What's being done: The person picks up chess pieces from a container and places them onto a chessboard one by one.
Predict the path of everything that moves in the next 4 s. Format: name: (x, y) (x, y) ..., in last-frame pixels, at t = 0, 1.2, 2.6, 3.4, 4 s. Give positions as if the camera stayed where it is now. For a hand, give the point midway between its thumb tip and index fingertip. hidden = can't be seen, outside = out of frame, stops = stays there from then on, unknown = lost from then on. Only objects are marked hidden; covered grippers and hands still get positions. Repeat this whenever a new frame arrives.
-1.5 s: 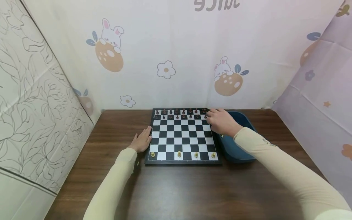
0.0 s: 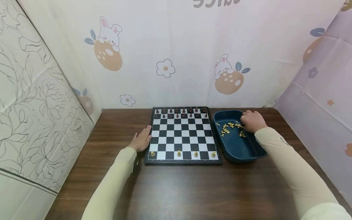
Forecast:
gold chess king: (239, 125) (236, 125) (236, 124) (226, 125) (217, 127)
right hand: (251, 126) (245, 125) (245, 123) (235, 122) (225, 124)

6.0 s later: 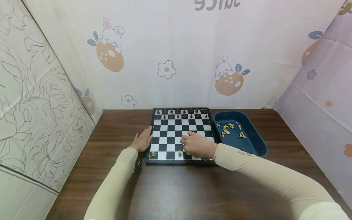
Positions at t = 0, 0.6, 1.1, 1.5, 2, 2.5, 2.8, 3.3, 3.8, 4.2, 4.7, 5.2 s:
right hand: (192, 151) (191, 152) (196, 147) (210, 137) (222, 129) (234, 126) (236, 128) (232, 131) (233, 131) (233, 130) (236, 129) (234, 127)

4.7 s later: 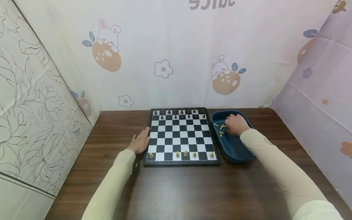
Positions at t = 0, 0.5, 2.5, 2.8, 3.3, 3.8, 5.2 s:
gold chess knight: (227, 131) (225, 128) hidden (202, 155) stops
right hand: (234, 129) (231, 127) (206, 153) (206, 152) (216, 139) (234, 124) (234, 124)

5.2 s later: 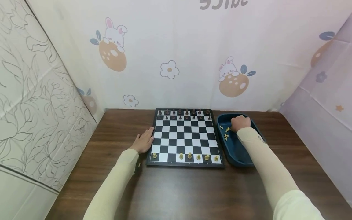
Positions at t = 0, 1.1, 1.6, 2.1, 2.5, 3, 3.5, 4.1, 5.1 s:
gold chess knight: (232, 128) (234, 130) (233, 129) (226, 130) (212, 132) (192, 138) (175, 146) (164, 157) (163, 156)
right hand: (240, 127) (242, 126) (242, 127) (232, 130) (217, 132) (196, 138) (179, 145) (167, 153) (171, 153)

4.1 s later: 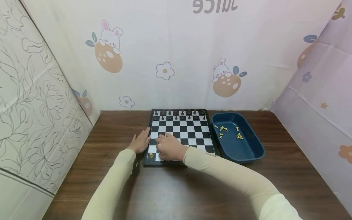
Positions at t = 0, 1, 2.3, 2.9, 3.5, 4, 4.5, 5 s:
gold chess bishop: (239, 137) (239, 137) (239, 137) (239, 137) (238, 137) (238, 136) (237, 132) (230, 128)
right hand: (164, 152) (168, 151) (231, 128) (246, 135) (246, 137) (246, 136) (245, 134) (239, 129)

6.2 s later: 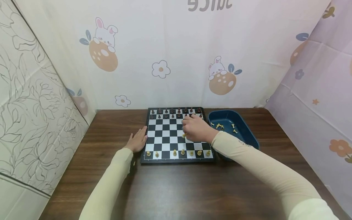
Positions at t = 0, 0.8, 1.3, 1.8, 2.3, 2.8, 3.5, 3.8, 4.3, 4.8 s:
gold chess bishop: (184, 136) (166, 153) stops
right hand: (191, 135) (169, 151) (168, 152) (186, 137) (210, 124) (226, 121) (229, 123) (227, 125) (228, 125) (229, 125)

